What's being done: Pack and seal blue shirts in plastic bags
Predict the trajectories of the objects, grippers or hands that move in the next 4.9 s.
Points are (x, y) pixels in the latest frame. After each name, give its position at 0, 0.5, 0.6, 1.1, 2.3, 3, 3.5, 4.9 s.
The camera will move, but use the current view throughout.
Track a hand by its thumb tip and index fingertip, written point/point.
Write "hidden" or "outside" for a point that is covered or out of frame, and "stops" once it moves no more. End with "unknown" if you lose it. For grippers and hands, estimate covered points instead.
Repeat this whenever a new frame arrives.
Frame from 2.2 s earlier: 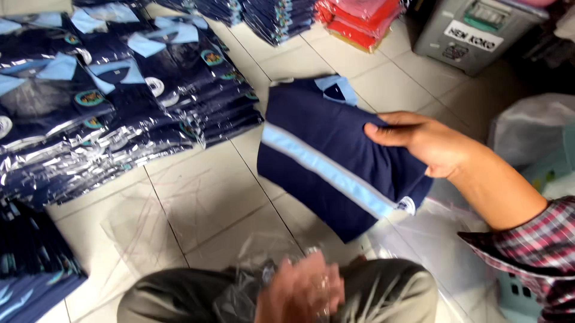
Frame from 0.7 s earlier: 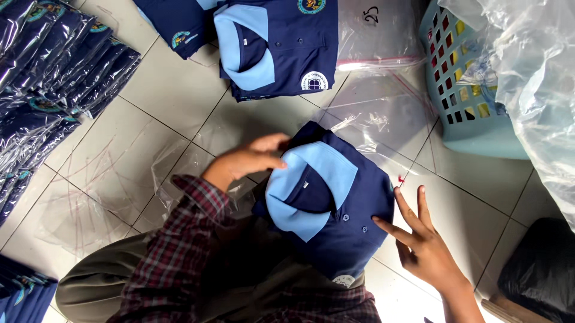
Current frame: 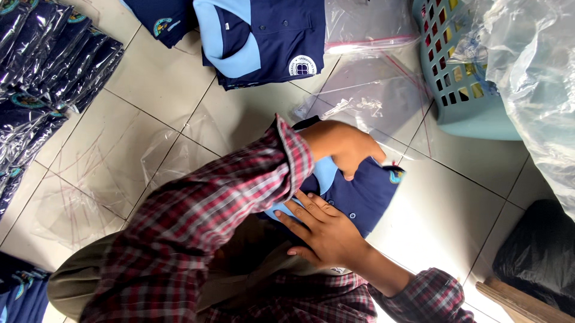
navy polo shirt with light blue collar: (341, 193) (308, 216) (310, 216) (317, 224) (286, 176) (261, 173) (256, 203) (189, 238)
clear plastic bag: (184, 161) (184, 161) (184, 161) (184, 161) (178, 178) (157, 166) (134, 210) (93, 245)
left hand: (346, 174)/(374, 164) (309, 231)/(320, 241) (303, 238)/(319, 239) (289, 230)/(309, 228) (175, 198)/(184, 193) (131, 182)/(147, 179) (171, 218)/(100, 231) (135, 261)/(130, 260)
right hand: (287, 253)/(277, 215) (294, 247)/(289, 223) (296, 249)/(291, 228) (298, 257)/(305, 238) (299, 195)/(310, 194) (268, 195)/(293, 217) (269, 229)/(280, 228) (210, 256)/(210, 250)

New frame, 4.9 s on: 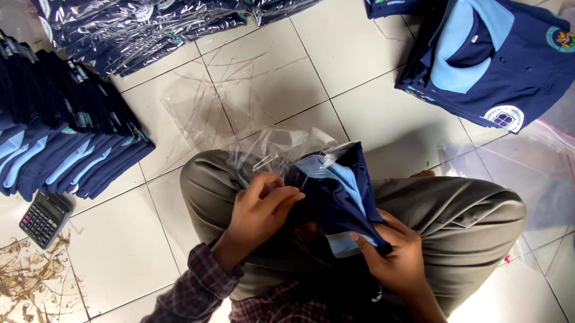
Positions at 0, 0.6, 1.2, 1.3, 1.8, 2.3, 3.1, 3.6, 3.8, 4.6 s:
navy polo shirt with light blue collar: (340, 205) (310, 218) (318, 219) (317, 213) (324, 178) (343, 166) (363, 158) (346, 158) (343, 158) (323, 163)
clear plastic bag: (283, 160) (241, 164) (255, 162) (260, 160) (309, 146) (332, 134) (353, 143) (344, 141) (339, 143) (331, 156)
left hand: (301, 195)/(295, 192) (296, 184)/(286, 162) (326, 190)/(302, 189) (315, 195)/(312, 179) (332, 169)/(340, 165) (346, 187)/(348, 170) (316, 199)/(308, 214) (367, 198)/(373, 191) (389, 206)/(385, 214) (405, 225)/(401, 219)
right hand: (353, 233)/(356, 228) (326, 248)/(330, 249) (327, 248)/(326, 242) (329, 244)/(334, 244) (333, 219)/(343, 229) (349, 206)/(353, 194) (361, 188)/(368, 180) (350, 202)/(356, 185) (349, 193)/(357, 170) (382, 238)/(388, 201)

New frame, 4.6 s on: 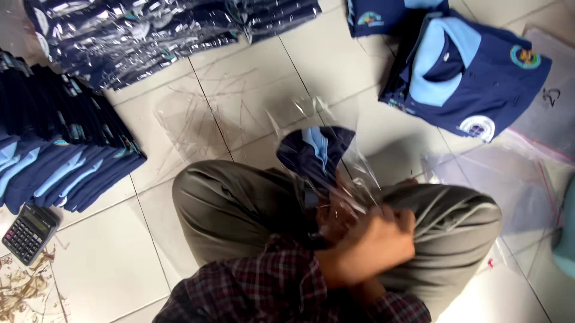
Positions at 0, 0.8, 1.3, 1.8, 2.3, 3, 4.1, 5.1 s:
navy polo shirt with light blue collar: (317, 170) (337, 169) (330, 174) (336, 165) (339, 137) (330, 124) (332, 129) (331, 129)
clear plastic bag: (323, 166) (342, 171) (339, 183) (344, 176) (345, 143) (336, 136) stops
left hand: (396, 231)/(391, 224) (329, 246)/(322, 230) (310, 240)/(305, 229) (292, 234)/(297, 222) (325, 203)/(306, 182) (294, 92)/(292, 98) (294, 91)/(298, 94) (329, 83)/(324, 78)
right hand: (374, 239)/(378, 205) (340, 176)/(349, 173) (340, 176)/(354, 198) (347, 169)/(344, 168) (337, 132)/(347, 133) (314, 132)/(326, 113) (312, 150)/(308, 128) (323, 137)/(317, 117)

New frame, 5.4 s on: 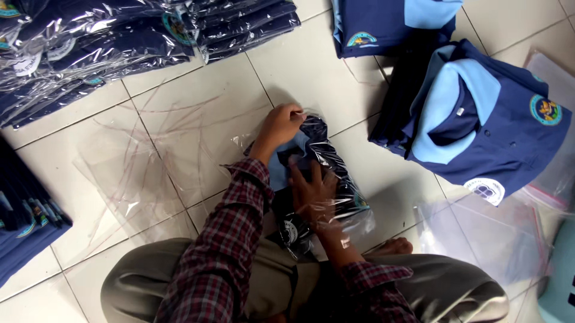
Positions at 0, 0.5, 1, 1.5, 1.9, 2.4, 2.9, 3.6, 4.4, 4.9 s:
left hand: (305, 117)/(302, 111) (300, 117)/(301, 114) (303, 124)/(297, 126) (291, 119)/(285, 121) (286, 118)/(283, 115) (293, 111)/(292, 111) (290, 107)/(289, 108) (285, 107)/(285, 109) (293, 99)/(296, 99) (333, 141)/(324, 118)
right hand: (292, 179)/(292, 161) (302, 189)/(304, 169) (301, 182)/(307, 177) (303, 176)/(315, 164) (297, 178)/(300, 166) (292, 169)/(311, 146) (296, 167)/(298, 150) (302, 171)/(298, 146) (291, 164)/(310, 140) (323, 247)/(333, 227)

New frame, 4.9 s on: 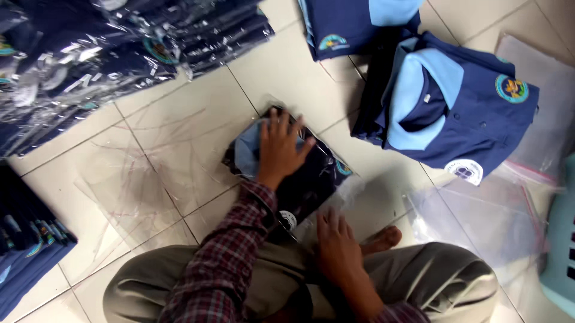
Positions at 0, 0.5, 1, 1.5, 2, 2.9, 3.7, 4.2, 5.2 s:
navy polo shirt with light blue collar: (289, 169) (293, 158) (290, 169) (289, 170) (288, 163) (290, 165) (288, 157) (292, 154) (294, 174)
clear plastic bag: (295, 174) (294, 161) (291, 172) (290, 176) (289, 168) (289, 166) (289, 159) (292, 156) (294, 179)
left hand: (310, 138)/(300, 117) (267, 116)/(253, 108) (262, 160)/(242, 153) (319, 236)/(319, 234) (328, 181)/(318, 160) (329, 175)/(323, 151) (321, 154)/(320, 134) (331, 161)/(326, 127) (265, 151)/(249, 146)
right hand: (311, 240)/(320, 220) (329, 179)/(345, 158) (314, 210)/(336, 172) (321, 211)/(324, 216) (318, 214)/(319, 210) (333, 169)/(337, 161) (325, 175)/(332, 159) (325, 173)/(332, 160) (324, 160)/(334, 155)

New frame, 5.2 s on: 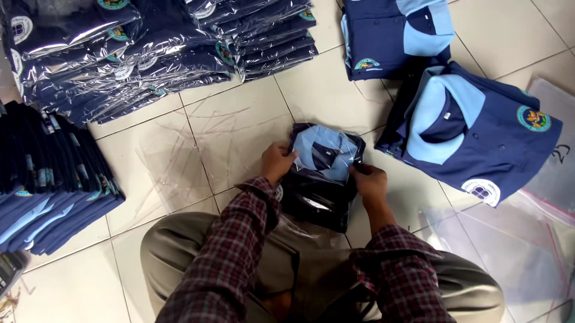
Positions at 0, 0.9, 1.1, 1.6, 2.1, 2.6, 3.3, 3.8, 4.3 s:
navy polo shirt with light blue collar: (321, 176) (324, 176) (326, 176) (328, 167) (326, 142) (322, 147) (320, 161) (321, 164) (323, 156)
clear plastic bag: (320, 181) (323, 183) (325, 184) (328, 175) (326, 149) (322, 153) (319, 167) (321, 167) (325, 159)
left hand: (298, 151)/(284, 147) (304, 141)/(293, 143) (305, 144)/(299, 136) (295, 140)/(283, 142) (291, 169)/(284, 162) (295, 166)/(279, 161) (291, 164)/(279, 159) (326, 213)/(331, 200) (356, 156)/(358, 142)
right hand: (350, 168)/(360, 166) (357, 156)/(366, 164) (354, 160)/(366, 158) (357, 168)/(372, 171) (351, 184)/(365, 166) (353, 175)/(359, 159) (322, 219)/(320, 198) (332, 199)/(329, 195) (331, 196)/(327, 192)

